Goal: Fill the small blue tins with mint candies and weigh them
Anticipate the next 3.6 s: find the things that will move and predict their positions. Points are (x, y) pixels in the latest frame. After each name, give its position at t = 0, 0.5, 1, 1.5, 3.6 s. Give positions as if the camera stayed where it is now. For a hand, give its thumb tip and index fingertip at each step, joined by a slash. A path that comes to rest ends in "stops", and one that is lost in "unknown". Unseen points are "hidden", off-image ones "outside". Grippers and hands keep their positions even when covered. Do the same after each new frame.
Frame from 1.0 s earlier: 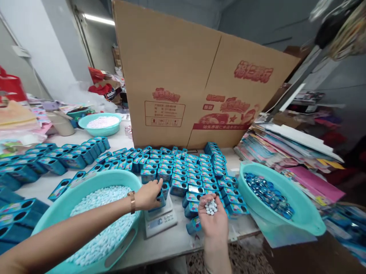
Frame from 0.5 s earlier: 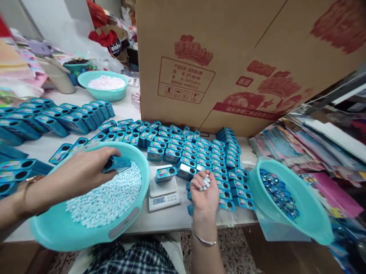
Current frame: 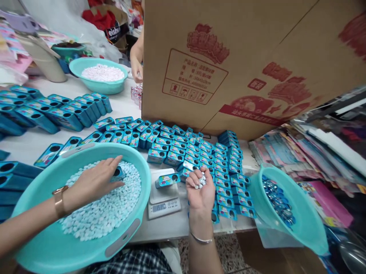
small blue tin: (166, 180) (180, 189) hidden hidden hidden
small blue tin: (117, 174) (108, 178) stops
handful of mint candies: (201, 181) (220, 193) (252, 228) (245, 228) (203, 183)
left hand: (123, 179)/(122, 157) (175, 195)/(182, 188) (196, 213)/(193, 204) (208, 208)/(201, 187) (130, 186)/(130, 164)
right hand: (205, 169)/(204, 171) (227, 181)/(227, 185) (262, 217)/(262, 220) (257, 216)/(254, 218) (209, 171)/(208, 172)

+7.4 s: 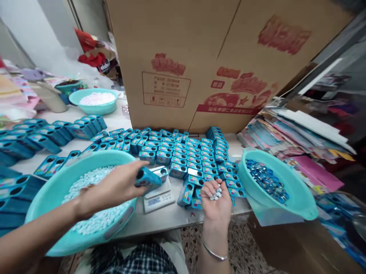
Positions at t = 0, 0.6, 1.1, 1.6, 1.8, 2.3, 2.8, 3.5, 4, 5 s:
small blue tin: (160, 174) (156, 175) (159, 173) (93, 185) (88, 198) (91, 199) (93, 200) (92, 202) (115, 191) (153, 172)
small blue tin: (148, 179) (110, 173) (101, 177) stops
handful of mint candies: (216, 193) (191, 174) (187, 176) (129, 190) (104, 198) (102, 200) (101, 205) (102, 204) (109, 197) (195, 180)
left hand: (147, 185)/(149, 166) (112, 177)/(112, 164) (157, 182)/(161, 168) (88, 191)/(103, 175) (73, 205)/(100, 191) unknown
right hand: (220, 181)/(221, 183) (195, 163)/(194, 164) (191, 163)/(191, 166) (137, 174)/(133, 177) (111, 181)/(107, 184) (107, 182)/(99, 186) (104, 187)/(99, 191) (101, 188)/(98, 190) (113, 180)/(110, 182) (200, 168)/(199, 170)

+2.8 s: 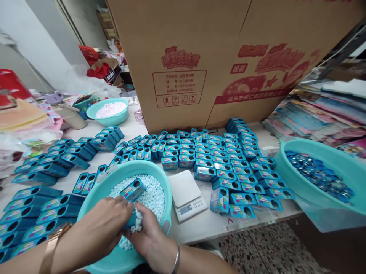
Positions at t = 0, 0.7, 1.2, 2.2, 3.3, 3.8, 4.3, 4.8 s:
small blue tin: (129, 218) (130, 221) (150, 207) (184, 182) (180, 180) (184, 179) stops
handful of mint candies: (137, 221) (138, 220) (143, 212) (235, 187) (200, 166) (196, 169) (199, 168) (201, 167)
right hand: (136, 201)/(132, 206) (134, 203)/(131, 204) (144, 194)/(141, 196) (239, 172)/(236, 175) (205, 153)/(201, 156) (200, 156)/(198, 159) (204, 153)/(202, 157) (204, 153)/(203, 157)

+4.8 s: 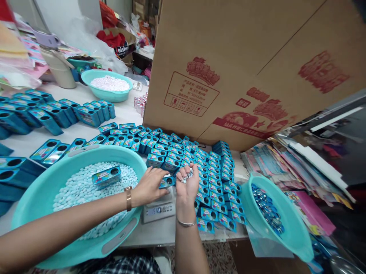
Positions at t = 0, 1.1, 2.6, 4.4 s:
small blue tin: (166, 182) (167, 182) (173, 190) hidden
handful of mint candies: (187, 175) (184, 176) (191, 180) (196, 183)
left hand: (167, 192)/(171, 175) (174, 184)/(173, 177) (183, 177)/(181, 178) (92, 128)/(91, 123)
right hand: (194, 163)/(192, 166) (192, 164)/(190, 168) (201, 171)/(199, 174) (199, 175)/(203, 175)

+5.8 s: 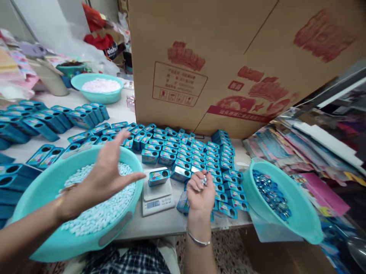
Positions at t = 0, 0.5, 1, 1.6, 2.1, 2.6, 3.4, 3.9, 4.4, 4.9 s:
small blue tin: (159, 177) (159, 177) (162, 176) (88, 177) (78, 189) (76, 190) (158, 177) (155, 178) (155, 178) (160, 177)
handful of mint candies: (204, 181) (186, 172) (189, 174) (120, 182) (99, 188) (101, 189) (203, 184) (188, 175) (182, 171) (173, 171)
left hand: (144, 176)/(130, 137) (110, 179)/(109, 154) (159, 184)/(164, 172) (76, 183)/(95, 171) (58, 196)/(83, 186) (60, 195)/(82, 185) (156, 182)/(158, 173) (112, 186)/(106, 158) (114, 193)/(119, 169) (161, 182)/(166, 167)
right hand: (207, 173)/(206, 174) (190, 160)/(189, 163) (196, 165)/(195, 167) (127, 167)/(125, 168) (105, 172)/(102, 173) (109, 173)/(106, 173) (210, 173)/(208, 173) (196, 164)/(192, 164) (189, 160)/(185, 161) (184, 158)/(179, 160)

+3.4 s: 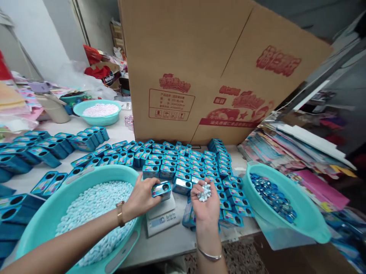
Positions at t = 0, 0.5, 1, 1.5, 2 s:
handful of mint candies: (205, 193) (189, 185) (184, 182) (175, 182) (180, 180)
left hand: (160, 196)/(161, 186) (120, 203)/(113, 177) (122, 210)/(125, 186) (165, 195)/(168, 180) (166, 197)/(167, 180)
right hand: (210, 181)/(208, 181) (195, 173)/(192, 173) (189, 170)/(186, 172) (184, 169)/(180, 171) (188, 168)/(183, 173)

